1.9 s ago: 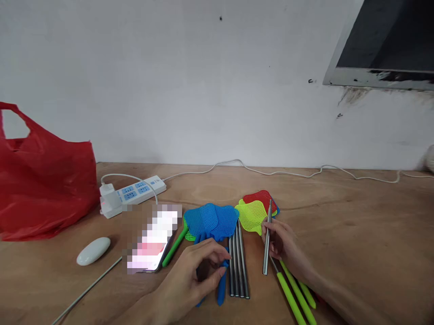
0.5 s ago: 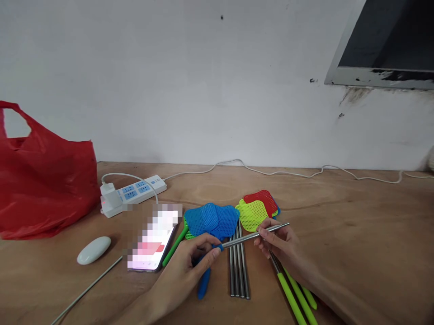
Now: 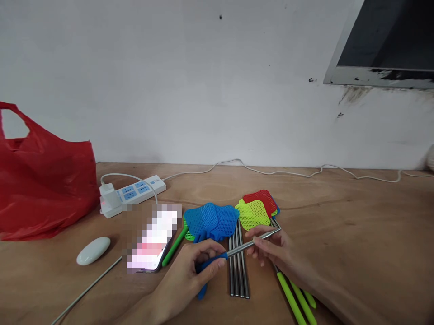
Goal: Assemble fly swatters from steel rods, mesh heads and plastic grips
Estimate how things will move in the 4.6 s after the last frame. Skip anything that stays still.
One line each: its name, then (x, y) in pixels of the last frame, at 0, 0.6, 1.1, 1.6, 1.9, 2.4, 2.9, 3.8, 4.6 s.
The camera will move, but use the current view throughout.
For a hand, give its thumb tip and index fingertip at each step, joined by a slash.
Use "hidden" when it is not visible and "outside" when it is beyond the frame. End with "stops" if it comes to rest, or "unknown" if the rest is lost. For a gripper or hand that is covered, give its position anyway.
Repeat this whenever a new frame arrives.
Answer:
steel telescopic rod: (252, 243) (245, 240) (246, 240) (271, 231) (270, 233) (269, 233) (269, 237) (275, 244) (279, 245)
blue plastic grip: (211, 262) (209, 258) (213, 261) (253, 274) (252, 278) (251, 278) (256, 285) (286, 297) (311, 298)
blue mesh swatter head: (201, 219) (201, 219) (201, 219) (201, 219) (201, 219) (201, 219) (201, 218) (218, 230) (222, 253)
left hand: (227, 259)/(227, 259) (217, 257)/(221, 247) (225, 259)/(230, 258) (212, 257)/(220, 257) (207, 254)/(213, 246) (195, 242)/(202, 235) (198, 238)/(205, 226) (212, 260)/(222, 239) (220, 271)/(226, 232)
right hand: (255, 239)/(248, 238) (256, 234)/(253, 238) (257, 232)/(251, 237) (277, 211)/(271, 223) (273, 213)/(270, 225) (272, 213)/(269, 226) (270, 213)/(267, 227) (268, 216)/(269, 233) (263, 219)/(266, 239)

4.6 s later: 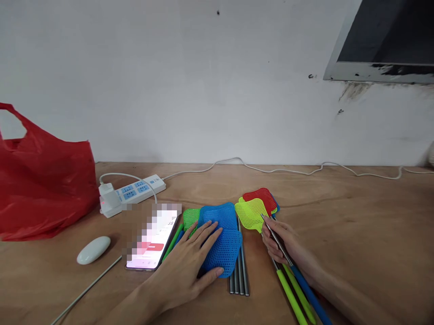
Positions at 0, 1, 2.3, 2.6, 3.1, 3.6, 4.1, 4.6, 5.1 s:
steel telescopic rod: (279, 243) (279, 244) (268, 265) (266, 267) (267, 262) (268, 261) (268, 264) (269, 268) (271, 271)
blue plastic grip: (311, 295) (310, 295) (322, 302) (319, 303) (320, 299) (320, 299) (321, 300) (320, 302) (319, 307)
blue mesh swatter head: (221, 251) (220, 249) (212, 232) (214, 233) (213, 230) (213, 230) (213, 230) (214, 233) (218, 237)
left hand: (220, 269)/(226, 231) (220, 268)/(226, 229) (208, 227)/(204, 211) (209, 229)/(205, 213) (207, 227)/(204, 212) (206, 226)/(203, 212) (206, 226)/(204, 211) (207, 225)/(206, 212) (210, 232)/(208, 214)
right hand: (262, 217)/(266, 237) (262, 217)/(265, 236) (248, 247)/(236, 263) (247, 253)/(237, 267) (249, 248)/(245, 261) (249, 246)/(244, 260) (249, 248)/(241, 265) (248, 252)/(243, 270) (247, 252)/(241, 274)

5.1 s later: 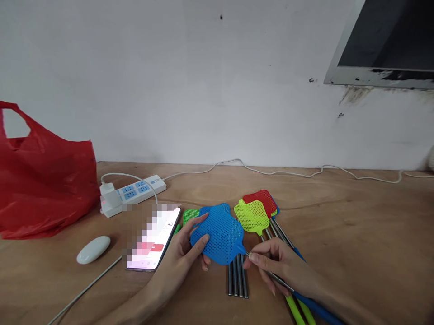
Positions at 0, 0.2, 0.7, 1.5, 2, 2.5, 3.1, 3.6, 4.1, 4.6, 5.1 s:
steel telescopic rod: (271, 274) (272, 278) (277, 257) (240, 255) (246, 245) (246, 240) (244, 242) (240, 252) (241, 250) (259, 237) (258, 237)
blue plastic grip: (319, 311) (319, 313) (310, 303) (205, 287) (204, 274) (205, 271) (204, 270) (208, 277) (210, 273) (236, 263) (234, 266)
blue mesh swatter head: (218, 238) (218, 239) (240, 207) (285, 224) (298, 209) (295, 205) (288, 208) (282, 219) (283, 218) (292, 203) (286, 205)
left hand: (211, 234)/(208, 215) (211, 234)/(206, 215) (201, 222)/(206, 213) (232, 262)/(226, 279) (229, 263)/(216, 273) (228, 261)/(223, 271) (227, 262)/(222, 271) (226, 270)/(223, 276) (231, 266)/(227, 278) (236, 270)/(227, 285) (233, 276)/(224, 283)
right hand: (247, 254)/(241, 276) (245, 255)/(239, 276) (258, 230)/(260, 244) (255, 242)/(250, 244) (270, 223)/(270, 224) (278, 211)/(271, 216) (268, 220)/(275, 235) (261, 232)/(254, 242) (260, 232)/(255, 242) (272, 218)/(265, 221) (273, 217)/(267, 222)

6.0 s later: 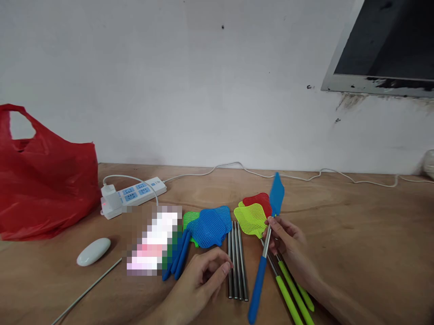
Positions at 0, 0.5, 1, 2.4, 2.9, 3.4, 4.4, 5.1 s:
steel telescopic rod: (267, 241) (266, 258) (264, 261) (266, 266) stops
blue plastic grip: (257, 290) (275, 301) (275, 302) (280, 310) stops
blue mesh swatter head: (277, 194) (256, 210) (251, 216) stops
steel telescopic rod: (243, 261) (243, 261) (243, 261) (243, 261) (251, 263) (256, 260) stops
left hand: (234, 263)/(231, 274) (224, 272)/(223, 284) (196, 236)/(202, 227) (203, 240)/(199, 225) (202, 237)/(205, 224) (184, 245)/(205, 229) (177, 231)/(189, 228) (174, 233)/(189, 228)
right hand: (268, 220)/(267, 227) (256, 231)/(265, 244) (258, 236)/(262, 240) (255, 242)/(252, 244) (247, 258)/(245, 263) (255, 258)/(251, 252) (256, 254)/(250, 255) (256, 254)/(250, 255)

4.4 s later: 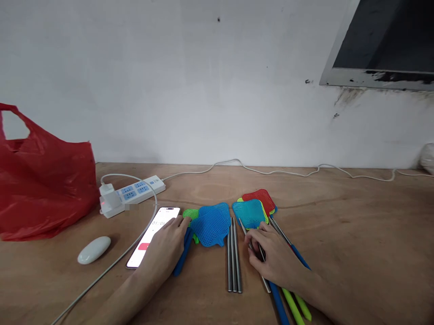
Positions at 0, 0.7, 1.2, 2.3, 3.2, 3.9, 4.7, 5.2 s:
steel telescopic rod: (254, 254) (254, 254) (254, 255) (253, 254) (254, 255) (258, 238) (253, 228) (251, 235)
left hand: (176, 228)/(189, 225) (174, 230)/(189, 225) (175, 229)/(189, 223) (181, 228)/(191, 222) (181, 233)/(193, 221) (221, 245)/(214, 235) (229, 261)/(223, 252) (228, 257)/(221, 255)
right hand: (254, 249)/(248, 250) (254, 249)/(248, 250) (253, 249)/(248, 249) (253, 249)/(249, 250) (254, 250)/(248, 249) (253, 234)/(256, 223) (259, 221)/(255, 219) (253, 233)/(249, 233)

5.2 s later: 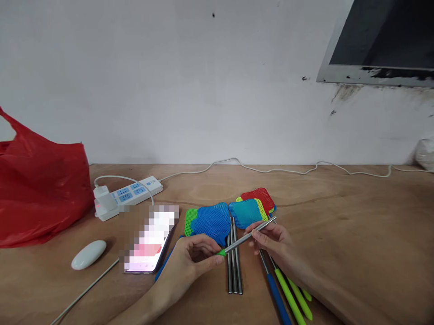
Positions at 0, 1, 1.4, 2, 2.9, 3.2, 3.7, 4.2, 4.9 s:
steel telescopic rod: (250, 235) (240, 248) (240, 253) (247, 238) (229, 242) (228, 247) (229, 251) (238, 246) (264, 226)
green plastic grip: (211, 263) (209, 267) (210, 273) (206, 272) (203, 271) (204, 271) (208, 274) (212, 270) (251, 268)
left hand: (228, 258)/(220, 256) (228, 264)/(226, 275) (227, 268)/(216, 286) (224, 264)/(215, 282) (223, 258)/(214, 278) (227, 262)/(220, 279) (229, 263)/(227, 283) (222, 270)/(223, 282) (201, 241)/(202, 248)
right hand: (252, 233)/(248, 232) (249, 242)/(247, 243) (256, 236)/(255, 239) (277, 209)/(280, 206) (253, 254)/(243, 225) (255, 259)/(244, 230) (251, 248)/(240, 239) (256, 229)/(250, 234) (265, 219)/(259, 226)

